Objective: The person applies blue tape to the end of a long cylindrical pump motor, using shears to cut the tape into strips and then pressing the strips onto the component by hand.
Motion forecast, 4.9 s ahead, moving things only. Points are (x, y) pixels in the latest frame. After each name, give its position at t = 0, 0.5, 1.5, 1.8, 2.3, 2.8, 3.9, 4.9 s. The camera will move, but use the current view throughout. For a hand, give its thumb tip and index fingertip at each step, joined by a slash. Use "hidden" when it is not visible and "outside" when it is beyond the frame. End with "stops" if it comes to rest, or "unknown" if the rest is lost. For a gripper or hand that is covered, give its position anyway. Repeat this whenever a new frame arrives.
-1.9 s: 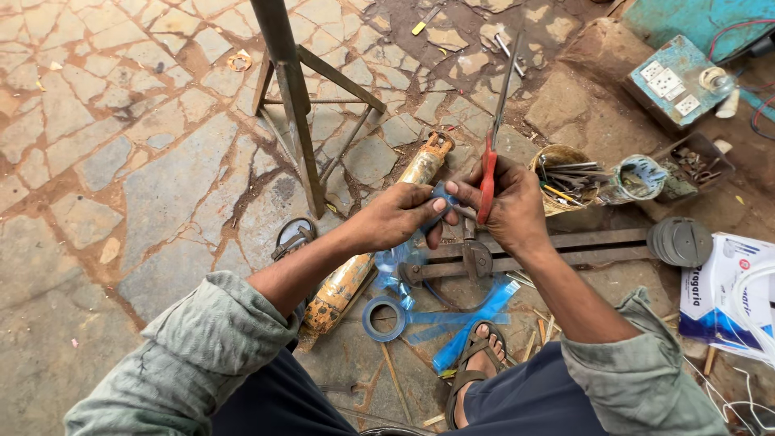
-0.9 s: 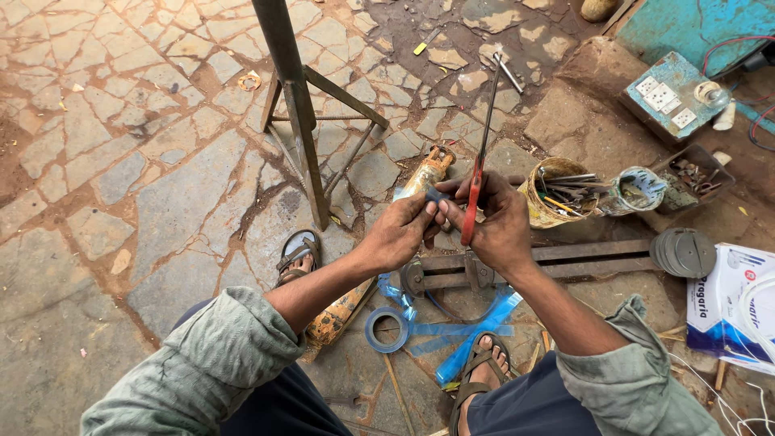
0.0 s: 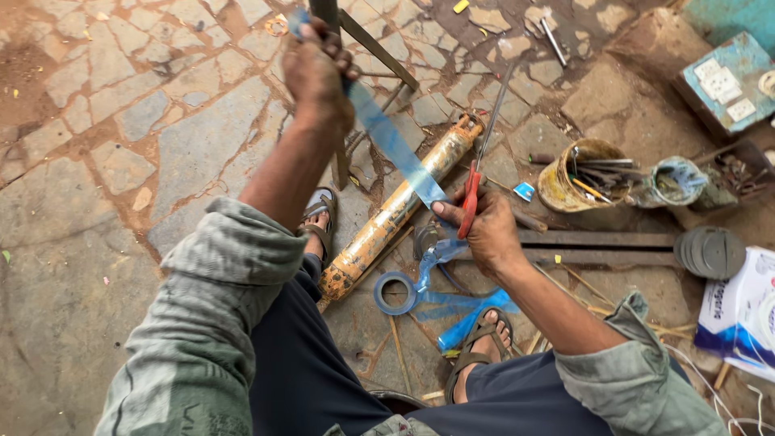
red-handled shears: (473, 176) (491, 175) (450, 233) (448, 229) (470, 212) (451, 226) (459, 216) (523, 224)
blue tape strip: (385, 136) (381, 123) (383, 104) (361, 100) (391, 125) (394, 99) (408, 143) (485, 253)
left hand: (304, 25)/(327, 29) (298, 25)/(293, 16) (394, 102)/(412, 113) (384, 95)/(405, 105) (402, 118)/(429, 106) (400, 105)/(413, 121) (442, 142)/(452, 152) (458, 180)/(448, 186)
right hand: (437, 208)/(454, 200) (455, 205)/(470, 200) (472, 266)/(452, 273) (478, 248)/(451, 263) (508, 227)/(464, 220) (479, 251)/(458, 267) (456, 249)/(454, 258) (498, 255)/(508, 248)

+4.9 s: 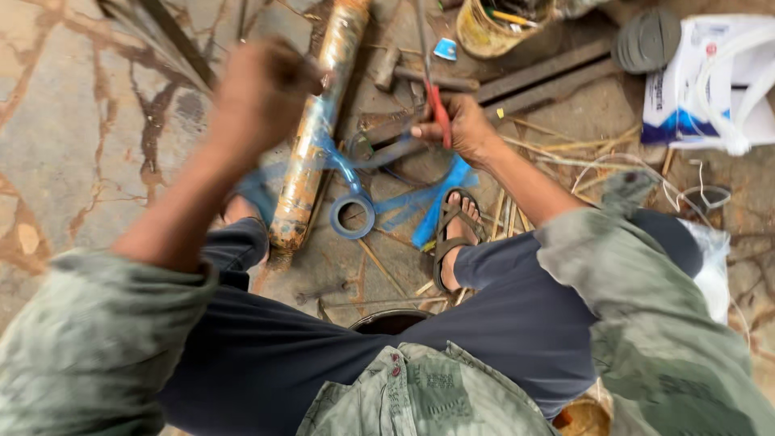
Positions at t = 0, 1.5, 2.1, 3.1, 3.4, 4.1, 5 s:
red-handled shears: (432, 90) (418, 110) outside outside (353, 22) (341, 69) (345, 100)
blue tape strip: (385, 155) (401, 221) stops
blue tape strip: hidden hidden (307, 73) (313, 45) outside (175, 64) (329, 155)
left hand: (323, 72)/(317, 85) (306, 61)/(320, 23) (320, 68)/(343, 78) (320, 53)/(335, 77) outside/(293, 22) outside (330, 151)/(317, 153)
right hand: (418, 136)/(427, 123) (395, 111)/(404, 129) (337, 50)/(355, 35) (335, 47)/(357, 29) (303, 87)/(331, 75) (322, 132)/(337, 114) (344, 154)/(349, 130)

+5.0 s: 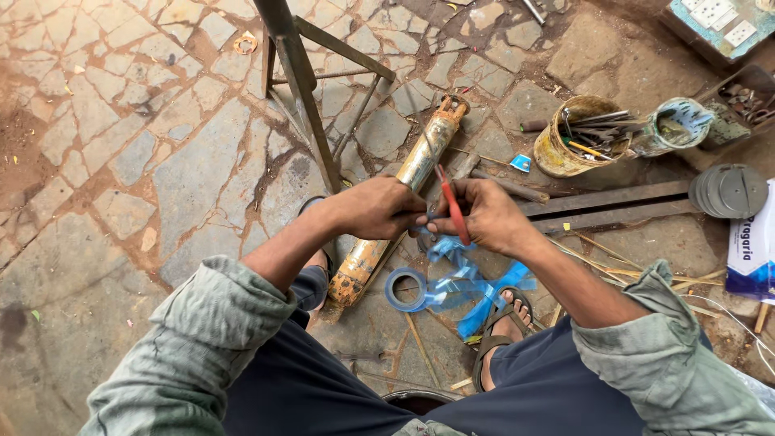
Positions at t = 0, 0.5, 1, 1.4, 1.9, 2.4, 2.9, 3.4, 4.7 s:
red-handled shears: (446, 189) (441, 226) (424, 215) (427, 215) (429, 209) (468, 208) (499, 205) (630, 161) (713, 234)
blue tape roll: (406, 289) (406, 289) (406, 289) (406, 289) (406, 289) (406, 289) (406, 289) (406, 289) (357, 170)
blue tape strip: (421, 226) (363, 118) (355, 142) (362, 141) (387, 155) (411, 170) (446, 231) (528, 188) (574, 185)
left hand: (424, 223)/(413, 223) (360, 123)/(365, 141) (378, 131)/(392, 139) (380, 133)/(393, 141) (393, 142)/(408, 149) (420, 172)/(420, 181) (433, 212)/(410, 215) (426, 231)/(415, 235) (373, 186)/(361, 185)
right hand: (433, 229)/(442, 212) (458, 256)/(451, 234) (423, 248)/(423, 253) (423, 248)/(431, 258) (423, 241)/(433, 252) (440, 225)/(450, 218) (479, 232)/(489, 223) (589, 193)/(598, 185) (653, 203)/(667, 209)

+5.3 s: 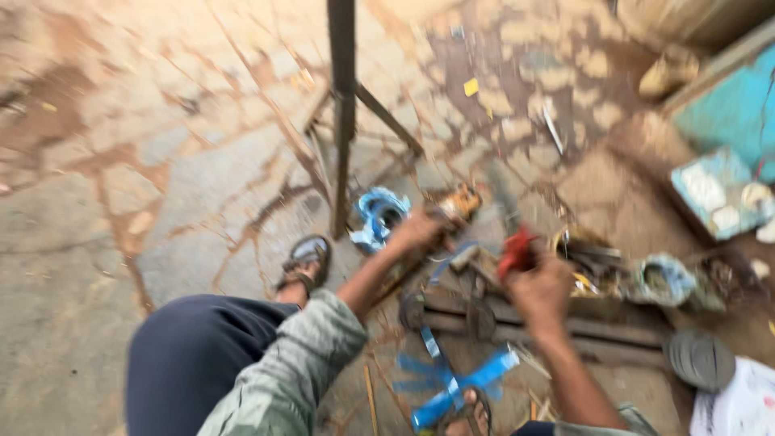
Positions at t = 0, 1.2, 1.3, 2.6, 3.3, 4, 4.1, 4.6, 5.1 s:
red-handled shears: (517, 240) (431, 330) (430, 339) (436, 328) (459, 351) (502, 422) (499, 410) (474, 368) (462, 363)
blue tape strip: (458, 257) (395, 239) (394, 244) (398, 244) (426, 239) (465, 295) (467, 285) (450, 254) (457, 242)
left hand: (444, 220)/(452, 222) (402, 252)/(405, 236) (404, 253)/(403, 239) (409, 257)/(409, 239) (440, 301)/(439, 263) (489, 360)/(495, 318) (491, 351)/(498, 310) (464, 300)/(469, 270) (456, 298)/(459, 271)
right hand: (512, 259)/(517, 236) (427, 356)/(425, 355) (413, 366)/(421, 365) (408, 359)/(427, 368) (429, 369)/(445, 378) (460, 432)/outside (461, 424)/outside (441, 385)/(457, 401) (431, 380)/(449, 394)

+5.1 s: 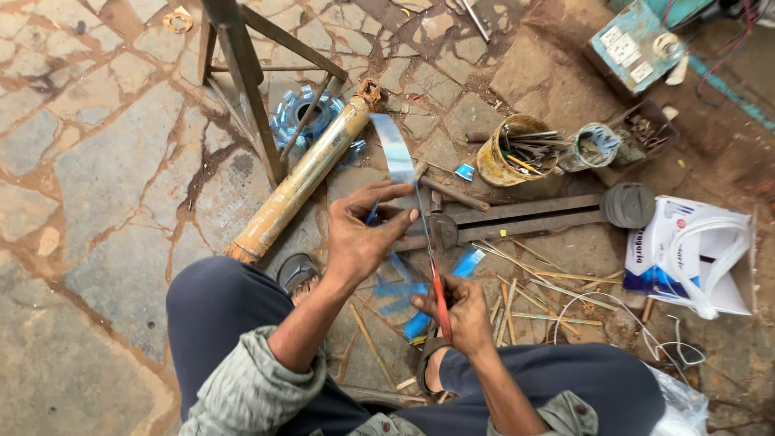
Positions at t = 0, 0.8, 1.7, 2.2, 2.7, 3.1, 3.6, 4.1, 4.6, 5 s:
blue tape strip: (400, 163) (401, 189) (399, 177) (404, 182) (399, 169) (403, 181) (407, 176) (407, 173) (400, 166) (402, 173)
left hand: (413, 217)/(409, 190) (420, 232)/(413, 201) (413, 217)/(408, 194) (419, 228)/(412, 198) (413, 211)/(411, 189) (418, 221)/(413, 195) (421, 216)/(420, 192) (420, 215)/(416, 191) (412, 204)/(412, 179) (416, 213)/(413, 187)

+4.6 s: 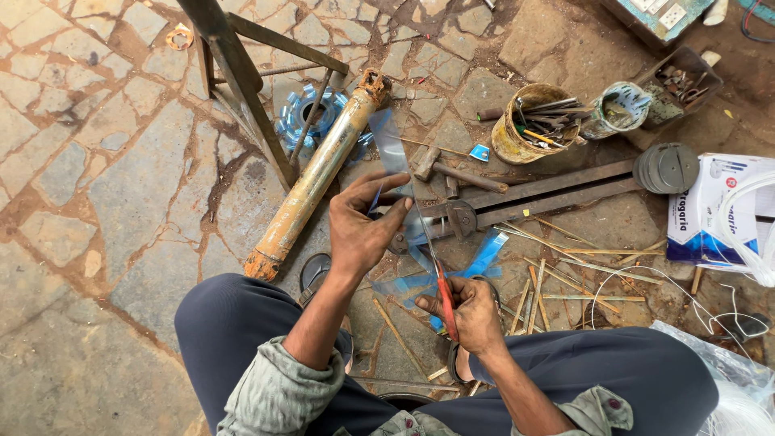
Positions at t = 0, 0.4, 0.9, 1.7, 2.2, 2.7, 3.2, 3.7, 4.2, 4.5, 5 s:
red-handled shears: (441, 277) (441, 273) (443, 272) (442, 271) (446, 270) (446, 265) (433, 257) (466, 247) (465, 244) (455, 241) (453, 241)
blue tape strip: (395, 163) (398, 171) (410, 188) (412, 202) (418, 215) (420, 223) (391, 226) (327, 213) (263, 302) (269, 294) (272, 290)
left hand: (409, 203)/(407, 178) (414, 213)/(409, 186) (423, 228)/(415, 193) (420, 219)/(414, 187) (432, 231)/(424, 191) (433, 239)/(427, 198) (407, 241)/(401, 195) (325, 236)/(314, 203) (290, 272)/(291, 274) (303, 276)/(308, 268) (298, 268)/(300, 268)
right hand: (419, 302)/(440, 311) (419, 302)/(445, 310) (421, 298)/(445, 307) (419, 298)/(444, 307) (423, 292)/(439, 302) (423, 287)/(436, 294) (413, 280)/(430, 288) (450, 257)/(448, 261) (450, 268)/(455, 268) (443, 267)/(446, 264) (436, 264)/(445, 270)

